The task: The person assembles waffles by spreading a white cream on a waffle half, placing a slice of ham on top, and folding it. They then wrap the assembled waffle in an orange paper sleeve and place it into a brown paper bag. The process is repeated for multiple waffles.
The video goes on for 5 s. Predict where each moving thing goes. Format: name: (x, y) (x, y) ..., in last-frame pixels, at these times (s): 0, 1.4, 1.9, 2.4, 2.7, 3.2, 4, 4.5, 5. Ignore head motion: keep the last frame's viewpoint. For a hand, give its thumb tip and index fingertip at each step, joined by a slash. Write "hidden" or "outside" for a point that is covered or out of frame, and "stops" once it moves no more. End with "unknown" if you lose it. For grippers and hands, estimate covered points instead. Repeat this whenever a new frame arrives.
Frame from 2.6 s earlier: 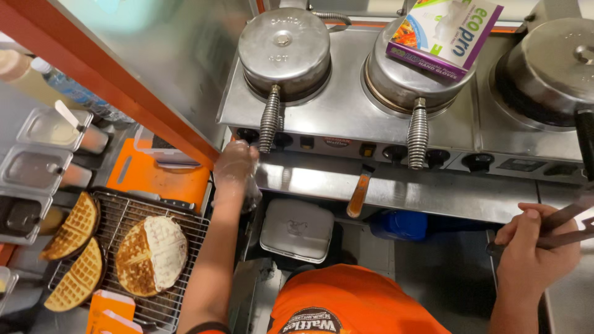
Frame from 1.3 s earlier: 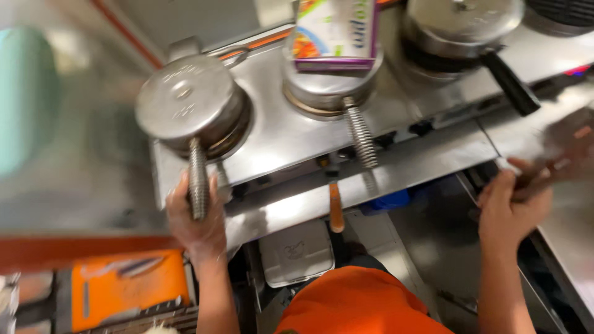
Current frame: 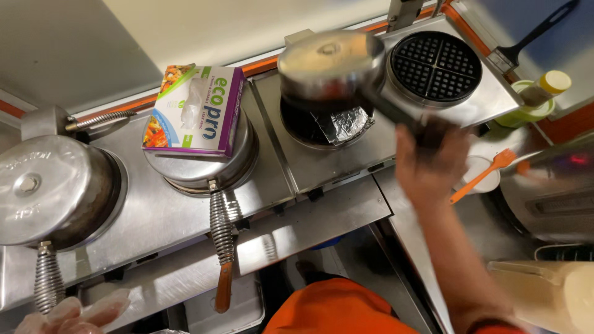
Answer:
metal tongs: (434, 137) (441, 95) (424, 117) (436, 124) (430, 121) (408, 106) outside outside outside
aluminium foil wrapper: (343, 122) (343, 122) (315, 126) (328, 122) (327, 124) (329, 107) outside outside outside
waffle iron lid with black handle: (331, 65) (281, 71) (281, 71) (281, 71) (281, 71) (281, 71) hidden hidden hidden
left hand: (99, 305)/(73, 297) (204, 281)/(200, 271) (195, 310)/(193, 297) (202, 311)/(202, 298) (206, 308)/(204, 294) (211, 323)/(206, 317) outside outside outside
right hand: (398, 119)/(458, 103) (434, 87)/(450, 101) (416, 110)/(444, 132) (428, 114)/(456, 136) (424, 114)/(450, 136) (413, 98)/(425, 115) outside outside outside

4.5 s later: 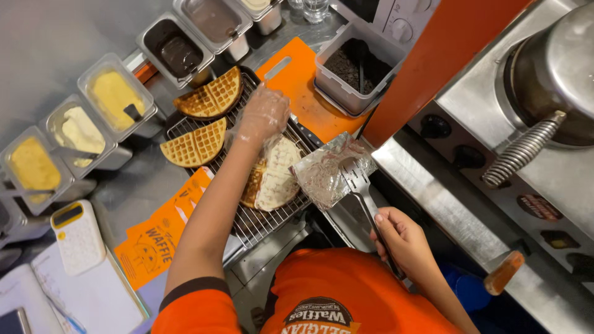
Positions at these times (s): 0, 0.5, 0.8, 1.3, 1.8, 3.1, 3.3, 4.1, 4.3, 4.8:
metal tongs: (371, 213) (350, 180) (350, 185) (349, 185) (374, 186) (339, 184) (339, 183) (340, 179) (350, 182) (346, 171)
aluminium foil wrapper: (334, 170) (324, 137) (328, 132) (328, 116) (306, 128) (295, 113) (294, 112) (306, 86) (318, 98) (327, 108)
left hand: (287, 109)/(283, 110) (308, 126)/(297, 118) (317, 154)/(305, 121) (310, 113)/(311, 114) (295, 147)/(287, 145) (262, 110)/(244, 120) (255, 111)/(247, 113) (288, 105)/(300, 111) (301, 148)/(310, 144) (305, 143)/(305, 135)
right hand: (379, 216)/(371, 223) (353, 181)/(347, 187) (354, 186)/(348, 193) (355, 192)/(350, 200) (378, 198)/(377, 192) (344, 187)/(340, 191) (344, 187)/(341, 190) (354, 185)/(345, 189) (362, 188)/(350, 192) (356, 178)/(348, 180)

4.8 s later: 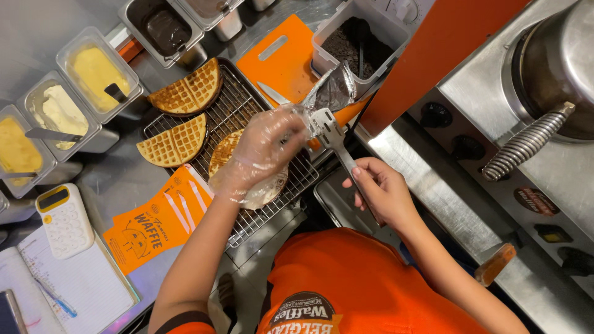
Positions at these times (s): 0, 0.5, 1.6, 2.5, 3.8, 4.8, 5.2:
metal tongs: (346, 162) (334, 148) (340, 141) (359, 140) (338, 158) (341, 171) (356, 183)
aluminium foil wrapper: (327, 95) (317, 90) (310, 74) (314, 92) (307, 82) (296, 86) (295, 96)
slice of ham: hidden hidden hidden hidden (294, 81) (286, 71) (294, 89)
left hand: (306, 133)/(305, 124) (306, 133)/(290, 95) (303, 96)/(283, 78) (288, 92)/(286, 87) (262, 53)/(268, 53) (268, 52)/(269, 48) (290, 63)/(284, 42)
right hand: (356, 169)/(347, 171) (344, 152)/(335, 155) (350, 152)/(348, 146) (369, 156)/(363, 155) (347, 169)/(346, 174) (348, 178)/(345, 183) (360, 188)/(357, 194)

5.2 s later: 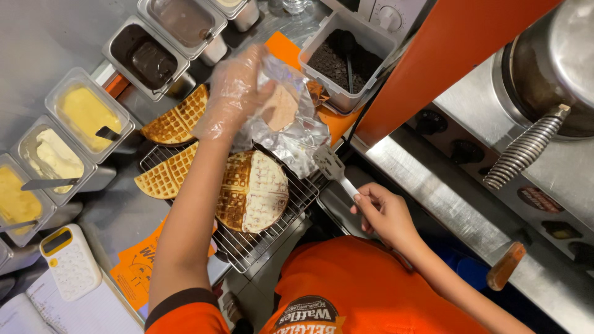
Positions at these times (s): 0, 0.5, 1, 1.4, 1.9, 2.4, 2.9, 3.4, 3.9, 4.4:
metal tongs: (353, 192) (330, 133) (317, 135) (318, 138) (317, 143) (325, 141) (323, 149) (329, 137) (335, 115) (306, 137)
aluminium foil wrapper: (283, 113) (275, 114) (280, 121) (290, 119) (297, 117) (298, 121) (293, 122) (289, 124) (250, 137) (251, 133)
slice of ham: (280, 107) (280, 114) (280, 114) (280, 114) (290, 108) (294, 111) (289, 112) (286, 113) (240, 129) (258, 121)
left hand: (275, 81)/(266, 62) (277, 162)/(287, 149) (256, 131)/(242, 160) (258, 122)/(253, 131) (251, 121)/(245, 132) (271, 122)/(262, 132) (260, 127)/(259, 126) (254, 128)/(248, 135) (215, 128)/(201, 141) (230, 128)/(213, 137)
right hand: (357, 197)/(355, 202) (351, 168)/(358, 151) (325, 154)/(335, 142) (326, 155)/(338, 143) (329, 156)/(336, 151) (332, 159)/(344, 152) (333, 165)/(338, 153) (340, 150)/(346, 144) (344, 132)/(349, 127) (320, 146)/(325, 149)

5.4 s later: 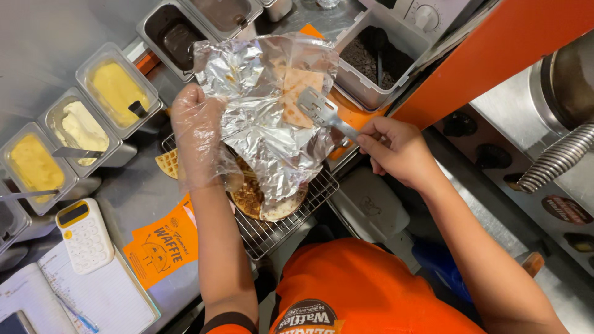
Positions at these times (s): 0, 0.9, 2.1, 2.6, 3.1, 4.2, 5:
metal tongs: (345, 127) (358, 108) (355, 111) (372, 114) (328, 95) (381, 125) (436, 162)
aluminium foil wrapper: (269, 111) (315, 83) (304, 71) (245, 43) (209, 50) (263, 186) (342, 229)
slice of ham: (301, 95) (312, 71) (324, 72) (341, 72) (304, 88) (312, 95) (312, 95)
left hand: (220, 98)/(203, 114) (288, 45)/(279, 44) (266, 65)/(263, 69) (207, 50)/(196, 41) (158, 56)/(150, 51) (200, 194)/(195, 173) outside/(282, 287)
right hand: (360, 141)/(362, 144) (373, 130)/(377, 119) (366, 127)/(367, 131) (381, 132)/(385, 130) (347, 118)/(344, 107) (358, 164)/(357, 134) (401, 204)/(405, 195)

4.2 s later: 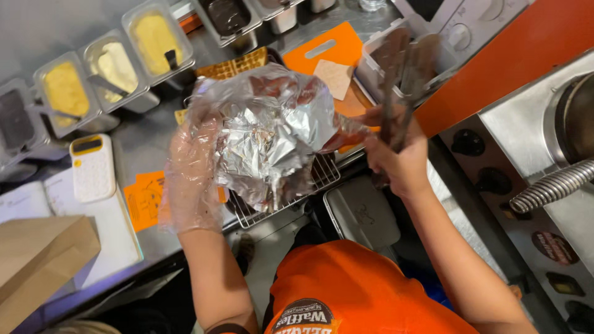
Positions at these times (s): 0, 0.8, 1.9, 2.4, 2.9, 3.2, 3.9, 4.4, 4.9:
metal tongs: (397, 107) (440, 149) (394, 168) (405, 207) (424, 215) (416, 214) (355, 174) (309, 107) (243, 85)
aluminium foil wrapper: (274, 135) (337, 185) (307, 218) (340, 236) (354, 242) (344, 230) hidden hidden hidden
wire cooling rack: (269, 153) (269, 153) (269, 153) (269, 153) (275, 144) (272, 134) (271, 134) (267, 132) (267, 132)
left hand: (215, 123)/(215, 104) (261, 272)/(268, 224) (267, 224)/(256, 206) (294, 237)/(291, 229) (263, 212)/(266, 206) (258, 204)/(260, 200) (262, 210)/(262, 211) (261, 215)/(274, 225) (276, 217)/(280, 229)
right hand: (367, 139)/(373, 112) (397, 183)/(403, 177) (370, 198)/(378, 191) (393, 222)/(390, 211) (407, 235)/(411, 231) (391, 226)/(398, 232) (334, 184)/(336, 178) (320, 130)/(324, 112) (263, 98)/(255, 71)

